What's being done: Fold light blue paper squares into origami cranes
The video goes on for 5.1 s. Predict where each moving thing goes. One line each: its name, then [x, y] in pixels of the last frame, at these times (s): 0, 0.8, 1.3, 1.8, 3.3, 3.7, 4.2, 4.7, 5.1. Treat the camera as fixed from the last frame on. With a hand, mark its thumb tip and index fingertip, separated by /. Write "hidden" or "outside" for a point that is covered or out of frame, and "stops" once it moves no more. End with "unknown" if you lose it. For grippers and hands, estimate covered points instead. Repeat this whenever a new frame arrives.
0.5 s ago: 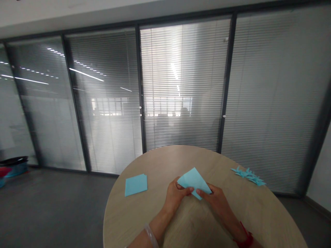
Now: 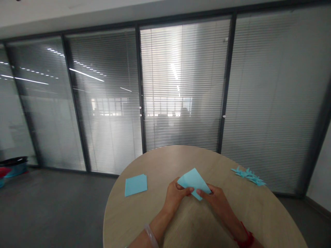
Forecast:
left hand: [194, 189]/[188, 187] [190, 183]/[188, 185] [186, 178]/[188, 182] [186, 178]/[190, 182] [190, 182]/[194, 184] [187, 180]/[188, 185] [182, 176]/[189, 185] [191, 183]/[193, 189] [194, 186]/[193, 196]

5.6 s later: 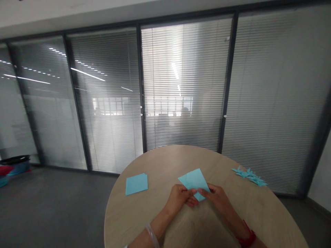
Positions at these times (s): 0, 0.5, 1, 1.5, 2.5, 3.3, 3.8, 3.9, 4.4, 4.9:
folded light blue origami paper: [195, 183] [196, 182] [197, 182] [198, 182] [193, 190] [189, 194] [187, 198] [187, 198] [187, 195] [193, 195]
left hand: [198, 189]/[197, 198] [198, 189]/[199, 208] [198, 191]/[199, 208] [199, 192]/[199, 207] [188, 179]/[190, 186] [186, 179]/[189, 185] [188, 180]/[188, 186] [189, 181]/[188, 187] [188, 180]/[189, 182] [195, 188]/[193, 186]
right hand: [198, 189]/[197, 192] [199, 189]/[198, 193] [199, 189]/[199, 193] [199, 189]/[199, 194] [199, 185]/[199, 185] [198, 196]/[190, 188] [196, 199]/[186, 193] [196, 200]/[186, 194] [196, 195]/[190, 187] [195, 190]/[198, 199]

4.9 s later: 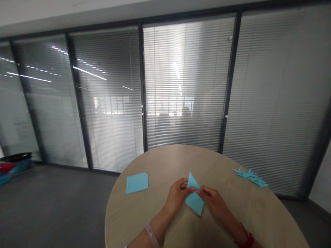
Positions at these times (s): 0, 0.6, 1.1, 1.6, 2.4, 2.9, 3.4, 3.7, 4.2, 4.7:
folded light blue origami paper: [194, 196] [195, 194] [196, 194] [196, 193] [196, 192] [200, 201] [202, 204] [201, 204] [202, 204] [204, 207]
left hand: [197, 189]/[194, 186] [197, 190]/[195, 189] [196, 190]/[196, 187] [200, 193]/[196, 187] [201, 197]/[197, 189] [203, 207]/[201, 191] [204, 211]/[202, 192] [204, 211]/[202, 193] [204, 212]/[204, 195] [206, 214]/[205, 202]
right hand: [196, 190]/[199, 199] [197, 190]/[199, 197] [198, 191]/[198, 197] [198, 190]/[199, 196] [198, 190]/[199, 197] [199, 189]/[198, 191] [203, 186]/[203, 190] [203, 185]/[203, 188] [205, 183]/[205, 188] [206, 185]/[206, 188]

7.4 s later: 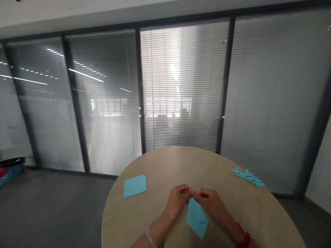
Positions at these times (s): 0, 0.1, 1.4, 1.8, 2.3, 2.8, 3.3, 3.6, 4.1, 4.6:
folded light blue origami paper: [197, 216] [197, 217] [182, 193] [187, 198] [192, 208] [196, 218] [192, 210] [189, 207] [189, 206] [190, 204]
left hand: [195, 190]/[193, 196] [195, 190]/[193, 197] [173, 174]/[172, 183] [180, 177]/[178, 185] [190, 184]/[187, 191] [195, 191]/[193, 195] [192, 186]/[189, 190] [194, 189]/[191, 190] [192, 187]/[189, 189] [191, 186]/[189, 188]
right hand: [193, 194]/[194, 200] [193, 195]/[194, 202] [196, 193]/[197, 199] [197, 192]/[197, 194] [193, 195]/[194, 201] [194, 195]/[195, 201] stops

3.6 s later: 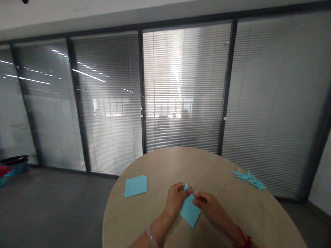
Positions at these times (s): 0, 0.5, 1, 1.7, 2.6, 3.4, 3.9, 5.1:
folded light blue origami paper: [190, 208] [190, 207] [191, 205] [190, 202] [192, 195] [193, 195] [200, 210] [197, 212]
left hand: [195, 190]/[192, 191] [193, 188]/[190, 189] [192, 187]/[189, 189] [185, 182]/[186, 189] [192, 186]/[190, 194] [197, 195]/[197, 197] [202, 212]/[198, 211] [200, 197]/[189, 204]
right hand: [193, 199]/[195, 204] [194, 200]/[197, 205] [194, 197]/[197, 204] [196, 196]/[197, 201] [199, 191]/[199, 196] [198, 193]/[198, 197] [197, 195]/[199, 201] [198, 192]/[199, 199]

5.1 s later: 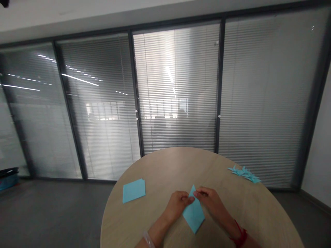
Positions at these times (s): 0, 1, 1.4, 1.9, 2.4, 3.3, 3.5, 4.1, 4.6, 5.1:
folded light blue origami paper: [194, 213] [189, 199] [188, 196] [189, 188] [190, 195] [191, 194] [190, 195] [194, 205] [195, 197] [195, 198]
left hand: [196, 198]/[186, 206] [187, 186]/[182, 197] [185, 184]/[181, 196] [190, 196]/[184, 175] [184, 184]/[186, 191] [182, 183]/[181, 192] [180, 181]/[179, 191] [188, 188]/[186, 196] [185, 184]/[192, 192] [188, 190]/[194, 194]
right hand: [194, 193]/[196, 200] [193, 195]/[193, 198] [194, 192]/[192, 189] [198, 187]/[195, 182] [193, 195]/[192, 183] [198, 191]/[200, 187] [197, 191]/[199, 181] [195, 192]/[194, 188] [199, 187]/[198, 185] [199, 187]/[198, 186]

